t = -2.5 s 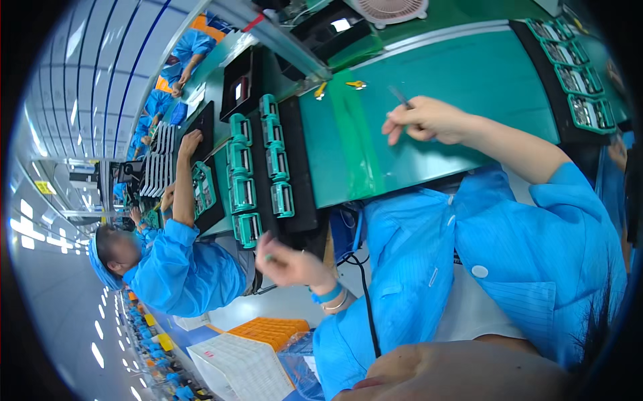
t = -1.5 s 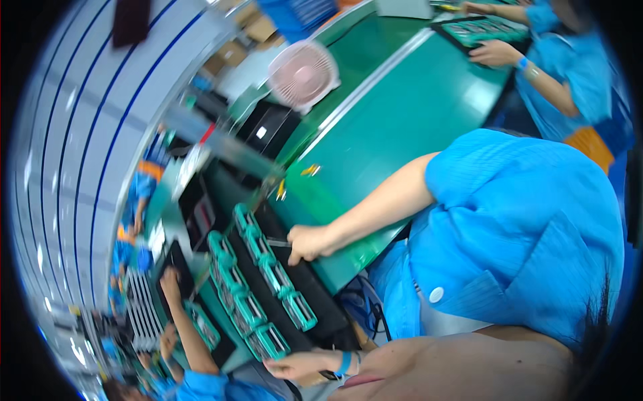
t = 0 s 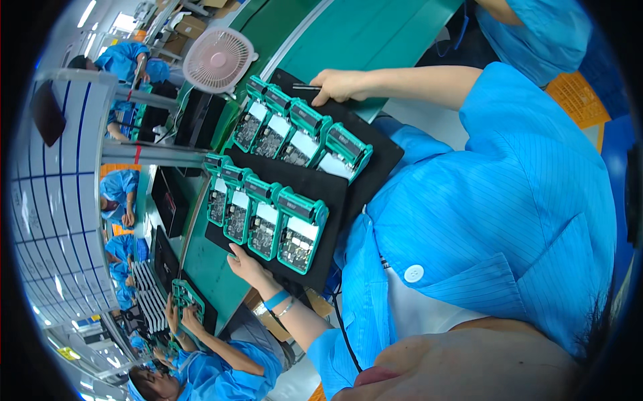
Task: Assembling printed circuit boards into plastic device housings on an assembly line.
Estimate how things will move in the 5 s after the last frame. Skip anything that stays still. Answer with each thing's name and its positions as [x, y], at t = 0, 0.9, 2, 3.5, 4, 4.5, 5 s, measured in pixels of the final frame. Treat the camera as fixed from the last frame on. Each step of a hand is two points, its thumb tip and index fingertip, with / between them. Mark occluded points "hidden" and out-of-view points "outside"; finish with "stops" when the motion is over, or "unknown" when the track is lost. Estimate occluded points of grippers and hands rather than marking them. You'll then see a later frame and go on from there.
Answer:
black foam tray with four teal housings: [269, 219] [298, 152] [304, 144] stops
black foam tray with four teal housings: [306, 140] [341, 90] [346, 84] stops
metal tweezers: [306, 87] [345, 49] hidden [247, 110] [247, 110] [251, 119] [256, 129]
left hand: [230, 242]/[240, 247] [248, 158]/[252, 166] [242, 119]/[239, 118] [242, 120]/[241, 118] [242, 119]/[241, 117] [244, 136]/[243, 133] [252, 143]/[251, 139]
right hand: [312, 106]/[312, 104] [343, 69]/[345, 68] [249, 95]/[247, 87] [253, 97]/[250, 93] [254, 97]/[251, 92] [251, 107]/[248, 100] [261, 119]/[260, 109]

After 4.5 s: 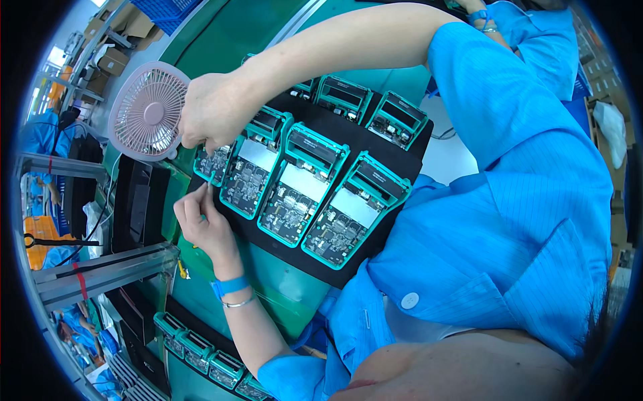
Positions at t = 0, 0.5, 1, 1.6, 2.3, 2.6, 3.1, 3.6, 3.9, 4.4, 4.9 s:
metal tweezers: [214, 166] [227, 179] [227, 179] [226, 179] [250, 193] [261, 199] stops
left hand: [207, 190]/[205, 187] [221, 198]/[219, 194] [222, 199]/[220, 194] [222, 196]/[221, 192] [241, 216]/[240, 215] [254, 221]/[252, 220] stops
right hand: [213, 150]/[204, 140] [232, 164]/[226, 150] [235, 165]/[226, 152] [236, 166]/[226, 158] [251, 178]/[242, 164] [272, 186]/[261, 171] [275, 187]/[266, 172] [275, 189]/[265, 173] [275, 189]/[267, 173] [277, 184]/[267, 175] [277, 191]/[268, 176]

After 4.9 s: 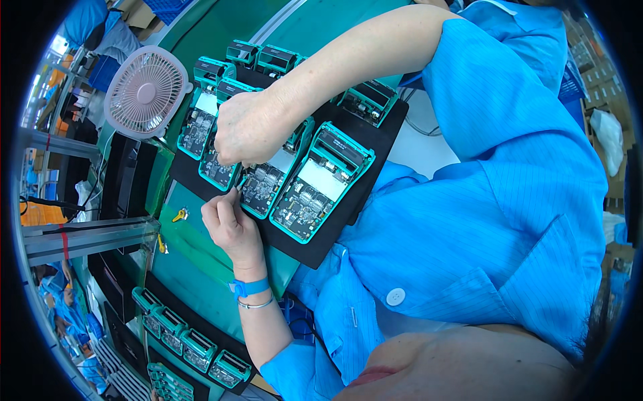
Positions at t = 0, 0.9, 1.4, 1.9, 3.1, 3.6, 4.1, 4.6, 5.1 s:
metal tweezers: [239, 174] [273, 195] [277, 198] stops
left hand: [234, 199]/[233, 193] [262, 219]/[260, 217] [273, 221]/[271, 215] stops
right hand: [252, 164]/[245, 150] [286, 179]/[277, 162] [299, 179]/[292, 167] [297, 179]/[284, 173] stops

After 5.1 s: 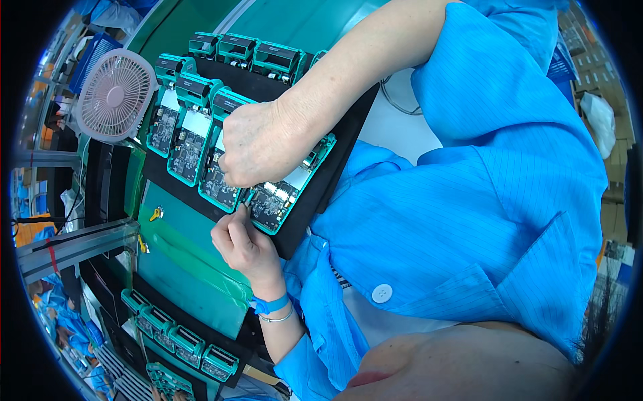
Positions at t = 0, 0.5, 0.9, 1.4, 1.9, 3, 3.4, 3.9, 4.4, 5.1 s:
metal tweezers: [244, 194] [244, 194] hidden hidden hidden [355, 104] [352, 107] [357, 118] hidden hidden
small green stick tool: hidden hidden hidden hidden hidden [180, 232] [186, 226] [230, 217] [248, 208] hidden
left hand: [246, 216]/[242, 208] [244, 217]/[241, 206] [242, 214]/[242, 210] [241, 216]/[241, 210] [242, 218]/[240, 207] [189, 214]/[181, 210] [196, 208]/[183, 207] [227, 225]/[217, 205] [243, 221]/[239, 212] [246, 219]/[242, 207]
right hand: [264, 169]/[252, 164] [262, 169]/[252, 165] [264, 171]/[252, 166] [263, 172]/[254, 168] [263, 173]/[258, 167] [349, 135]/[363, 129] [343, 136]/[354, 134] [353, 140]/[361, 138] [288, 154]/[281, 144] [275, 173]/[260, 167]

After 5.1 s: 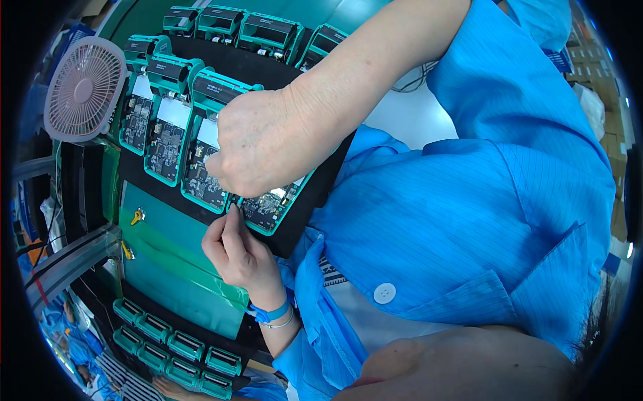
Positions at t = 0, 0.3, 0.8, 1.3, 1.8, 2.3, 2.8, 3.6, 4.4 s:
black foam tray with four teal housings: [219, 138] [219, 138] [219, 138] [219, 138] [225, 149] [207, 113] outside outside outside
metal tweezers: hidden hidden hidden [382, 65] [356, 97] [374, 56] outside outside [154, 82]
small green stick tool: hidden hidden hidden [173, 243] [156, 216] [135, 111] outside [138, 103] hidden
left hand: [235, 219]/[231, 207] [236, 225]/[231, 206] [238, 224]/[239, 207] [181, 234]/[161, 226] [164, 204]/[166, 199] [122, 211]/[118, 201] outside/[167, 1] [132, 112]/[130, 103] [146, 105]/[144, 102]
right hand: [267, 167]/[249, 161] [264, 171]/[245, 163] [263, 171]/[256, 165] [372, 95]/[393, 76] [346, 127]/[350, 133] [365, 95]/[379, 97] outside outside [159, 69]/[160, 60]

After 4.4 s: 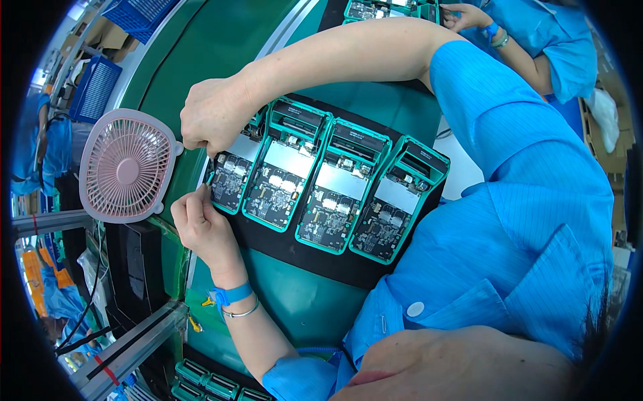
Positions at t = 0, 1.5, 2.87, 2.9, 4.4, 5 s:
metal tweezers: [211, 167] [211, 168] [212, 169] [211, 169] [247, 185] [248, 185]
left hand: [205, 192]/[203, 189] [205, 196]/[204, 190] [205, 198]/[206, 188] [206, 199]/[208, 189] [242, 211]/[243, 204] [244, 214]/[244, 204]
right hand: [215, 153]/[213, 141] [215, 154]/[213, 144] [216, 155]/[213, 147] [215, 155]/[212, 147] [258, 170]/[248, 158] [259, 170]/[248, 158]

